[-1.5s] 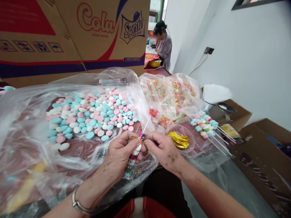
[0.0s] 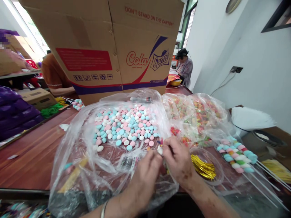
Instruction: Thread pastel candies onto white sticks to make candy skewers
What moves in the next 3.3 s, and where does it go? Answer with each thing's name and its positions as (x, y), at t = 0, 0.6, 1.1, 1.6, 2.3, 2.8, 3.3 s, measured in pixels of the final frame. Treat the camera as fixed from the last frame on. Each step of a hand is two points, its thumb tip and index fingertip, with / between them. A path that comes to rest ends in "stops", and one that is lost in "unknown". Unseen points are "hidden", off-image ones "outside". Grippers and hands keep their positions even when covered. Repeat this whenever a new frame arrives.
pastel candy skewer in clear wrapper: (160, 150) (130, 152) hidden hidden hidden hidden hidden
empty clear printed wrapper sleeve: hidden hidden (137, 164) (132, 168) (148, 174) (155, 166) (153, 167)
left hand: (160, 153)/(164, 163) (137, 155)/(135, 154) unknown
right hand: (166, 147)/(164, 154) (133, 172)/(129, 180) (152, 161)/(149, 154) (150, 159)/(150, 163) (161, 165)/(164, 172) (210, 152)/(205, 153) (271, 174)/(267, 173)

